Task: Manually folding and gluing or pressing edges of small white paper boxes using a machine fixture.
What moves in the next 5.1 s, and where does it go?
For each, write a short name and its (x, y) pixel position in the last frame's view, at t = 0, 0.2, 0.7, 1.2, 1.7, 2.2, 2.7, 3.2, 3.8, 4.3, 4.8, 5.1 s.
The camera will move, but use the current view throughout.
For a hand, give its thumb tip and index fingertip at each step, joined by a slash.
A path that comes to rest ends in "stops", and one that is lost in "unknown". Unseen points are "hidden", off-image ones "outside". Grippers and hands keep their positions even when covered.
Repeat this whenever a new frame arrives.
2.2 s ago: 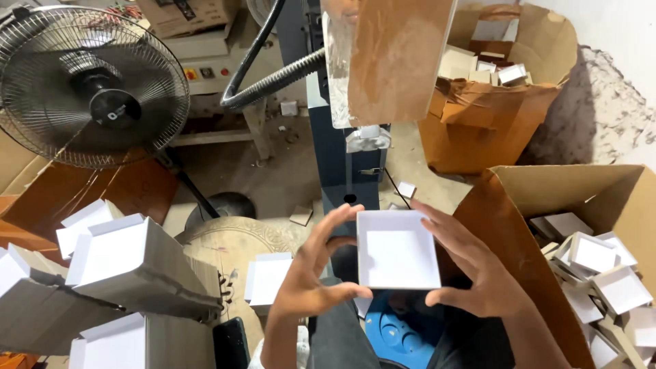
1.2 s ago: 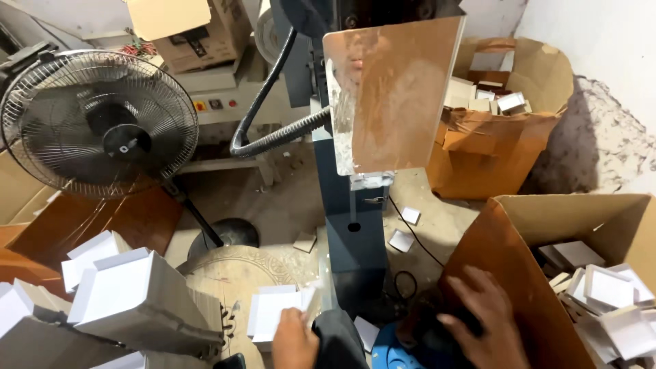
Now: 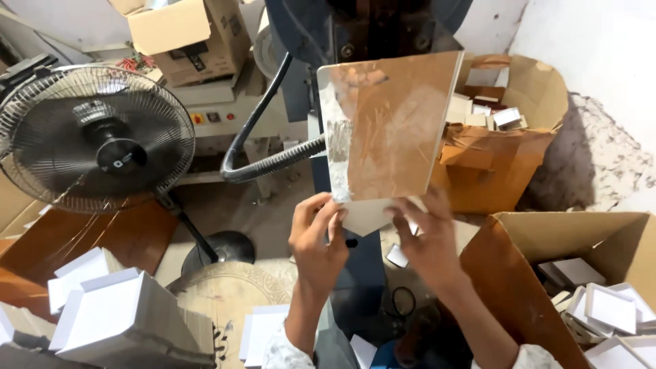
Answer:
small white paper box: (367, 210) (366, 211) (364, 214) (377, 224) (368, 223) (399, 325) (617, 317) hidden hidden hidden hidden hidden
small white paper box: (266, 334) (266, 334) (266, 334) (266, 334) (266, 334) (266, 334) (266, 333) (377, 311) (370, 205) (370, 211) stops
left hand: (337, 212)/(340, 199) (336, 213)/(337, 200) (332, 211)/(335, 194) (346, 229)/(362, 211) (341, 224)/(335, 195) (370, 364)/(337, 253) (304, 335)/(289, 332) (347, 294)/(342, 278) (341, 203)/(341, 197) (344, 215)/(347, 200) (337, 216)/(339, 197) (340, 214)/(340, 198)
right hand: (399, 212)/(398, 199) (391, 211)/(394, 194) (392, 212)/(392, 191) (388, 222)/(396, 195) (389, 214)/(395, 188) (423, 363)/(416, 294) (593, 361)/(651, 333) (390, 311)/(397, 271) (393, 204)/(400, 192) (399, 210)/(406, 191) (387, 209)/(391, 187) (388, 209)/(392, 182)

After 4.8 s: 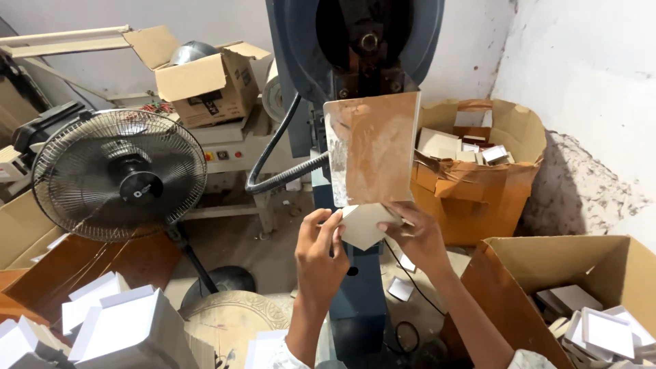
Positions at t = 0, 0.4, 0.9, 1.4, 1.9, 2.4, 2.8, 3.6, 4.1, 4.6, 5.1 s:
small white paper box: (365, 224) (364, 228) (362, 231) (371, 220) (362, 228) (395, 289) (413, 337) (427, 340) hidden hidden hidden
small white paper box: (268, 351) (268, 351) (268, 351) (268, 351) (268, 351) (268, 351) (268, 351) (268, 351) (271, 353) (374, 339) (365, 228)
left hand: (337, 230)/(338, 213) (339, 229)/(339, 214) (332, 229)/(336, 213) (345, 233)/(355, 215) (339, 232)/(336, 213) (373, 334)/(347, 255) outside/(357, 296) outside/(371, 306) (307, 355)/(292, 355) (336, 334)/(334, 325) (335, 226)/(337, 214)
right hand: (381, 226)/(383, 207) (382, 226)/(384, 203) (385, 225)/(387, 209) (389, 226)/(390, 204) (381, 228)/(385, 203) (416, 322)/(403, 309) outside/(429, 316) outside/(474, 311) outside/(607, 347) (394, 344)/(399, 304) (394, 228)/(394, 216)

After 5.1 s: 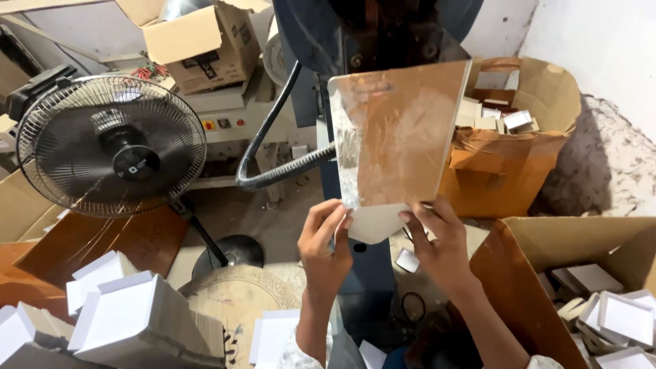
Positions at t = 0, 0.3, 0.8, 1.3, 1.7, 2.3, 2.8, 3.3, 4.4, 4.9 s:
small white paper box: (375, 218) (373, 222) (394, 219) (375, 218) (386, 212) (385, 216) (372, 217) (391, 280) hidden hidden
small white paper box: (276, 338) (276, 338) (276, 338) (276, 338) (276, 338) (276, 338) (276, 338) (276, 338) (363, 316) (375, 216)
left hand: (342, 218)/(343, 205) (346, 218)/(347, 204) (366, 232)/(377, 216) (347, 219)/(346, 208) (358, 229)/(366, 212) (357, 227)/(369, 214) (344, 218)/(344, 206) (375, 332)/(341, 236) (328, 321)/(327, 318) (347, 214)/(347, 203)
right hand: (409, 218)/(409, 205) (406, 220)/(407, 210) (410, 230)/(411, 212) (405, 222)/(404, 208) (412, 217)/(416, 195) (400, 232)/(398, 210) (395, 218)/(397, 204) (411, 317)/(404, 315) (429, 339)/(436, 298) (406, 217)/(408, 205)

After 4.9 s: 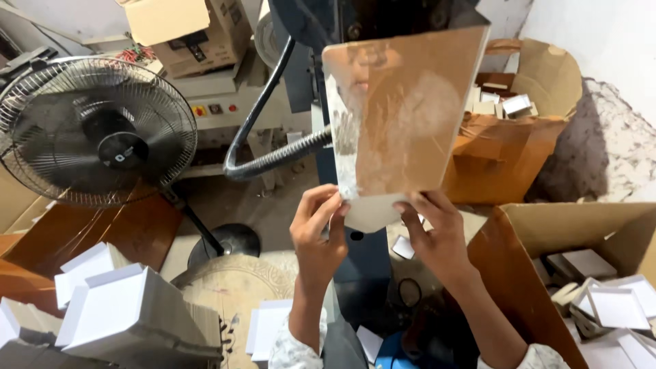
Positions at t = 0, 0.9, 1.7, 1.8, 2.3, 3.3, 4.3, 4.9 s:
small white paper box: (371, 208) (369, 216) (370, 221) (373, 222) (369, 219) (406, 326) (410, 329) (483, 306)
left hand: (341, 205)/(341, 195) (340, 213)/(341, 199) (340, 215)/(343, 201) (340, 218)/(348, 201) (339, 215)/(342, 197) (372, 354)/(341, 256) outside/(340, 274) (354, 333)/(322, 284)
right hand: (403, 208)/(405, 195) (403, 212)/(404, 192) (396, 212)/(400, 192) (398, 212)/(404, 190) (401, 211)/(397, 188) (439, 339)/(422, 336) (460, 363)/(444, 264) (505, 351)/(524, 293)

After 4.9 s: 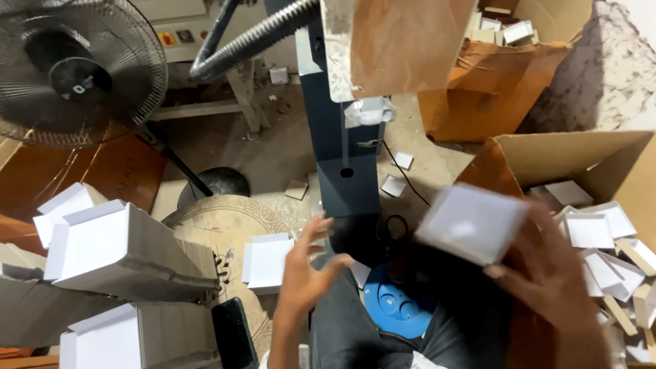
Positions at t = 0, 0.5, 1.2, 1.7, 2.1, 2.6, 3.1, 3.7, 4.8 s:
small white paper box: (268, 261) (277, 266) (366, 149) (376, 135) (363, 140) (364, 143) (362, 159) (374, 196) (620, 243)
left hand: (346, 259)/(315, 216) (299, 265)/(296, 268) (335, 143)/(337, 134) (341, 144)/(347, 130) (326, 139)/(333, 124) (330, 145)/(333, 128) (330, 155)/(333, 134) (351, 241)/(306, 149) (303, 265)/(292, 266)
right hand: (487, 268)/(509, 217) (468, 256)/(482, 226) (399, 148)/(403, 135) (399, 144)/(409, 110) (397, 142)/(398, 123) (400, 146)/(393, 122) (399, 154)/(396, 124) (411, 219)/(394, 203) (557, 290)/(619, 251)

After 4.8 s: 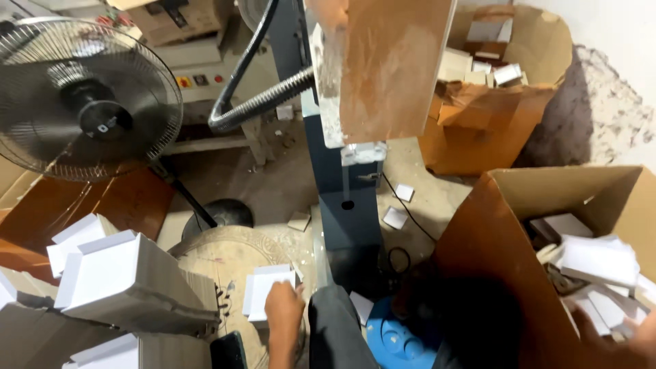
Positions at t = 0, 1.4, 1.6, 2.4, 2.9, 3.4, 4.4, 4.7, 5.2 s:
small white paper box: (270, 291) (371, 164) (355, 171) (357, 174) (350, 178) (374, 200) (407, 295) (442, 296) hidden
small white paper box: hidden (266, 296) (266, 296) (266, 296) (266, 296) (266, 296) (266, 296) (266, 296) (267, 282)
left hand: (302, 287)/(291, 288) (344, 176)/(351, 163) (328, 171)/(326, 163) (331, 172)/(330, 157) (325, 178)/(326, 162) (362, 237)/(329, 179) (370, 303)/(370, 272) (382, 308)/(367, 258) (286, 289)/(285, 287)
right hand: (547, 308)/(602, 269) (394, 181)/(391, 161) (389, 176)/(388, 158) (385, 177)/(387, 155) (379, 179)/(380, 156) (396, 229)/(389, 208) unknown

